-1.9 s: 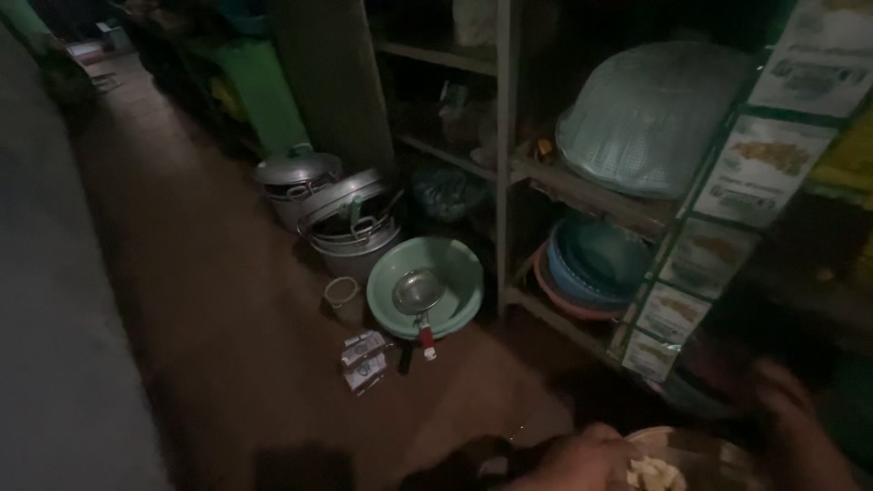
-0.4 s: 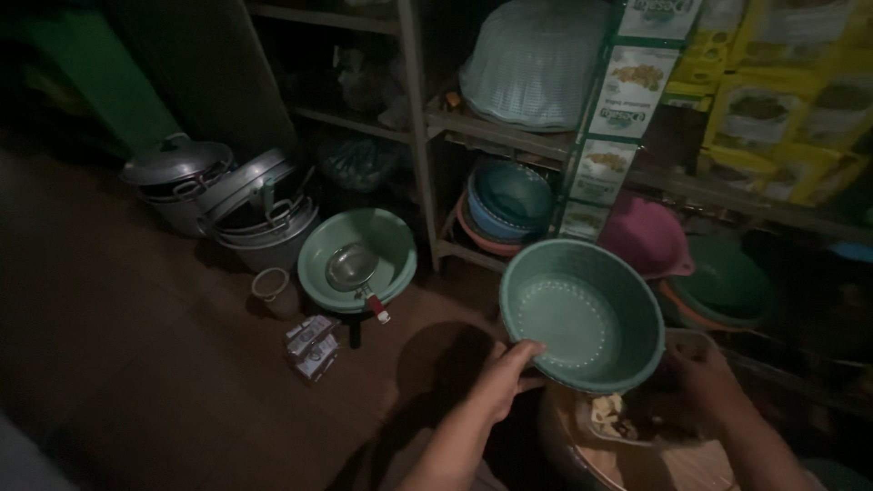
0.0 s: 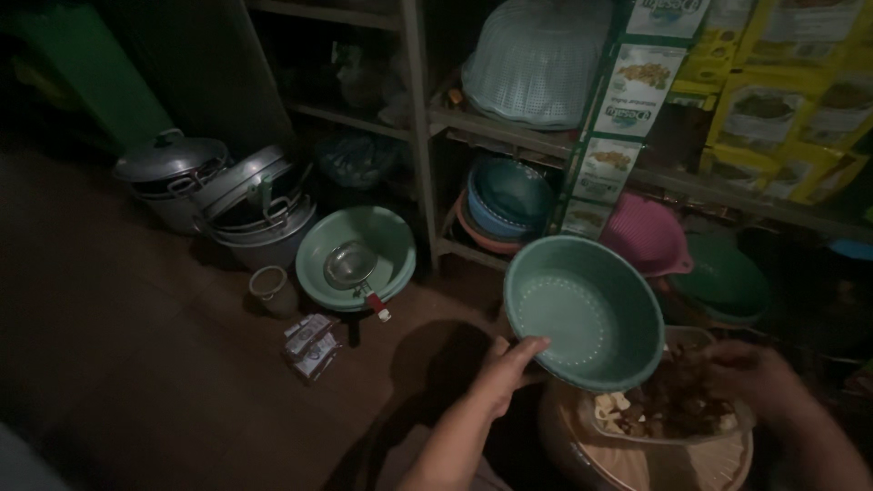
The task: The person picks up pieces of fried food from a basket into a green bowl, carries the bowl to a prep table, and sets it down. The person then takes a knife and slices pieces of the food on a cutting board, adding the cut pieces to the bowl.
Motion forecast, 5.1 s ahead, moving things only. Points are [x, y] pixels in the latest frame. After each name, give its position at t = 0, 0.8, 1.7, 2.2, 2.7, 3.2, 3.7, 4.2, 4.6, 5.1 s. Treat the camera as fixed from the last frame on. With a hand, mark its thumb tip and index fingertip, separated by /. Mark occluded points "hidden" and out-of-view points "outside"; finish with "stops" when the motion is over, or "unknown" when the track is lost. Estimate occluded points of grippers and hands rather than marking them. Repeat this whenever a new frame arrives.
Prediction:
left hand: [542, 337]/[523, 334] [537, 336]/[520, 334] [534, 338]/[521, 335] [532, 339]/[521, 335] [533, 336]/[521, 332] [531, 340]/[515, 317] [539, 343]/[525, 339] [532, 337]/[522, 333] [532, 336]/[522, 334] [546, 346]/[542, 339]
right hand: [703, 364]/[697, 356] [627, 400]/[634, 357] [688, 354]/[688, 344] [645, 381]/[645, 349] [625, 403]/[638, 363] [653, 375]/[646, 370] [700, 343]/[698, 332] [647, 427]/[654, 393] [662, 398]/[660, 384] [690, 322]/[686, 318]

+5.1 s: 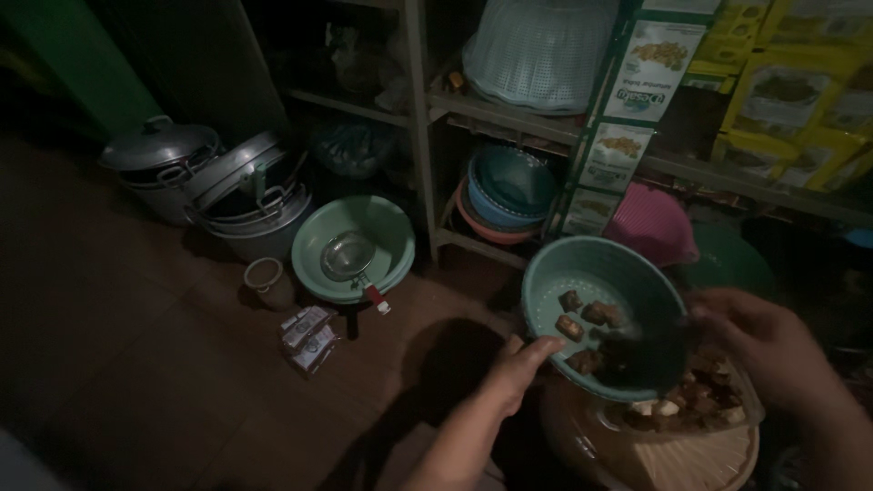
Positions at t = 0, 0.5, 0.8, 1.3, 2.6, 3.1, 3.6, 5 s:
green plastic colander bowl: [606, 318] [586, 307] [583, 304] [597, 312] [586, 310] [589, 312] [562, 294] [563, 301]
oblong piece of fried food: [569, 327] [552, 320] [548, 316] [562, 323] hidden hidden hidden hidden
left hand: [556, 342]/[551, 334] [535, 332]/[530, 326] [533, 328]/[523, 324] [547, 337]/[539, 326] [536, 331]/[532, 329] [537, 336]/[529, 330] [518, 324]/[525, 314] [513, 329]/[514, 318]
right hand: [709, 318]/[703, 314] [658, 372]/[667, 332] [674, 371]/[673, 344] [701, 331]/[711, 317] [710, 353]/[709, 326] [685, 326]/[676, 317] [635, 391]/[636, 380] [599, 392]/[592, 362]

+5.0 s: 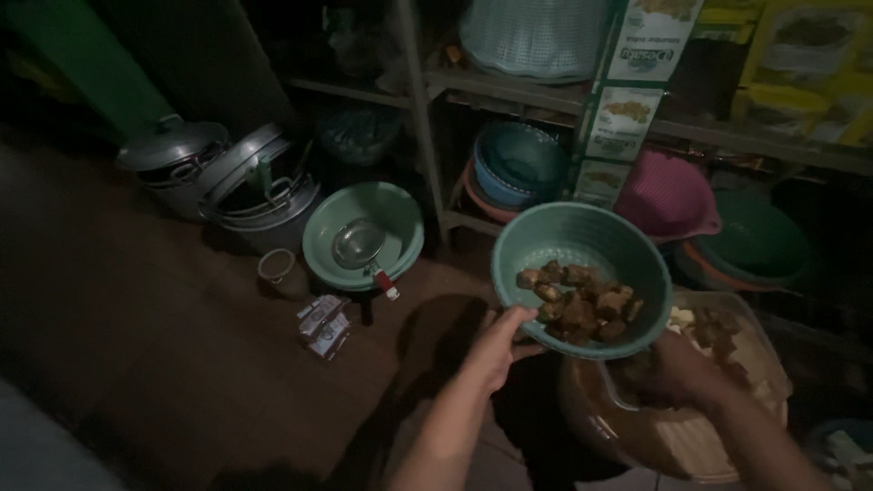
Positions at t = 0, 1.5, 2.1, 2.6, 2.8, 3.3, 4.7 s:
right hand: [623, 372]/[615, 342] [689, 327]/[696, 294] [618, 370]/[613, 353] [641, 343]/[645, 344] [712, 318]/[716, 291] [693, 332]/[700, 314] [724, 302]/[740, 293]

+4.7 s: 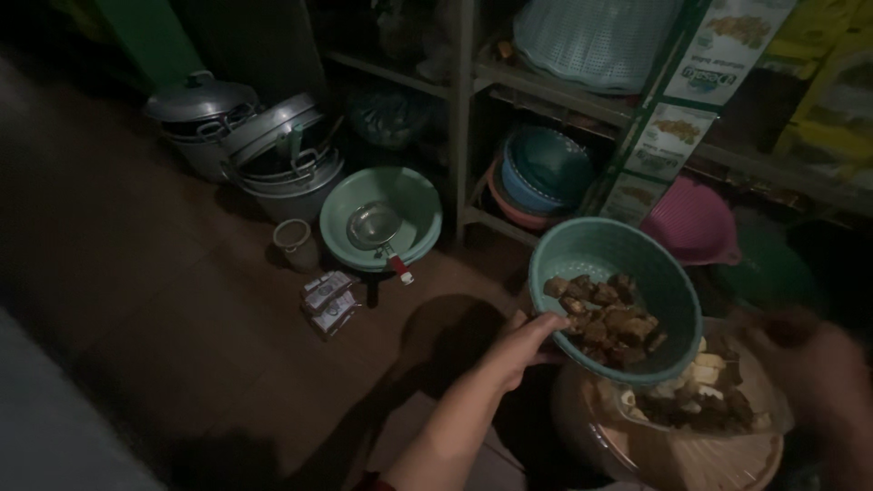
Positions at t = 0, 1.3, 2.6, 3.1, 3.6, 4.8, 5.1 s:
right hand: [742, 334]/[759, 328] [733, 337]/[732, 328] [720, 399]/[742, 392] [693, 406]/[716, 404] [735, 366]/[744, 362] [687, 420]/[689, 400] [684, 422]/[693, 406]

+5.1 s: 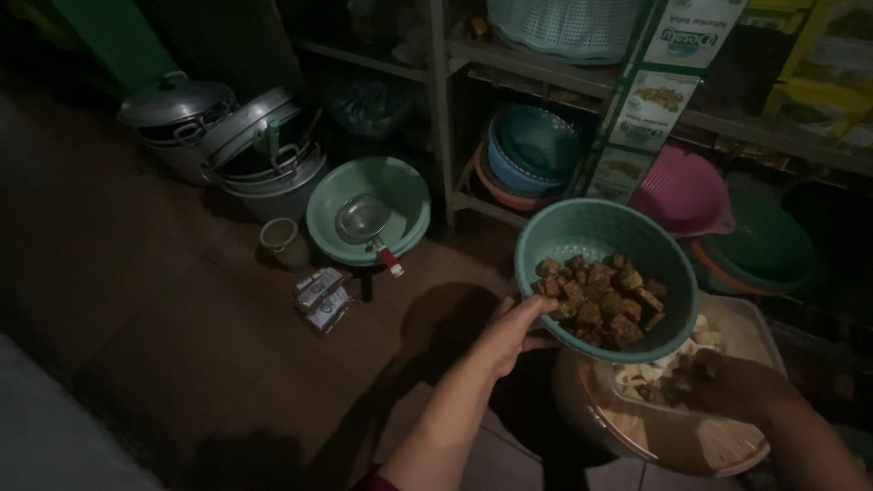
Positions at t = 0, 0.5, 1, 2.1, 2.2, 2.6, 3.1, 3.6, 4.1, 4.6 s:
handful of fried food pieces: hidden hidden hidden [654, 386] [657, 385] [648, 383] [647, 387] [703, 357] hidden hidden
right hand: [684, 395]/[692, 379] [699, 392]/[704, 382] [663, 401]/[666, 397] [659, 389]/[656, 394] [659, 389]/[660, 403] [654, 380]/[648, 387] [646, 390]/[649, 379] [704, 354]/[698, 356] [700, 304]/[703, 287] [642, 404]/[647, 379]

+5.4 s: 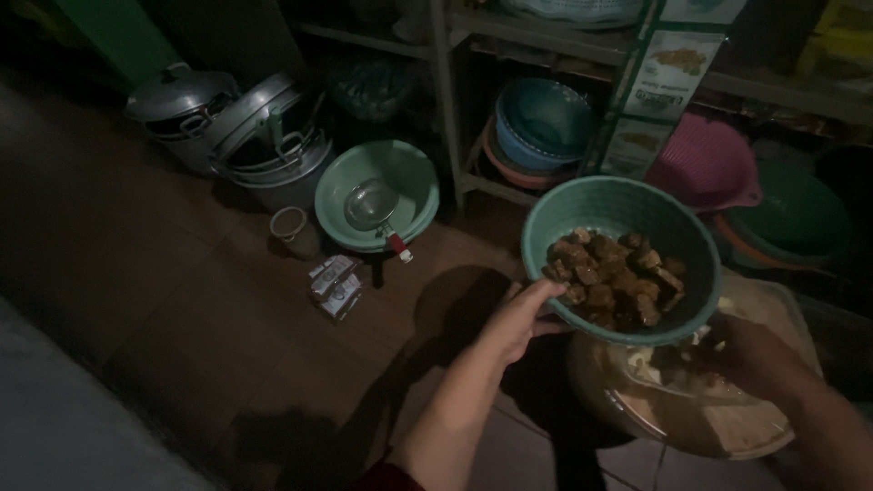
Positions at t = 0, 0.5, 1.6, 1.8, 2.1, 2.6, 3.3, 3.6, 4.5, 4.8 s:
green plastic colander bowl: [621, 261] [620, 258] [612, 293] [606, 317] [610, 343] [770, 386] hidden outside hidden hidden
left hand: [558, 287]/[567, 281] [558, 286]/[564, 279] [521, 325]/[523, 325] [526, 338]/[531, 350] [533, 347]/[536, 361] [691, 343]/[678, 372] outside outside unknown
right hand: [695, 361]/[691, 341] [691, 366]/[692, 351] [735, 275]/[703, 293] [708, 293]/[687, 303] [692, 349]/[675, 357] outside unknown

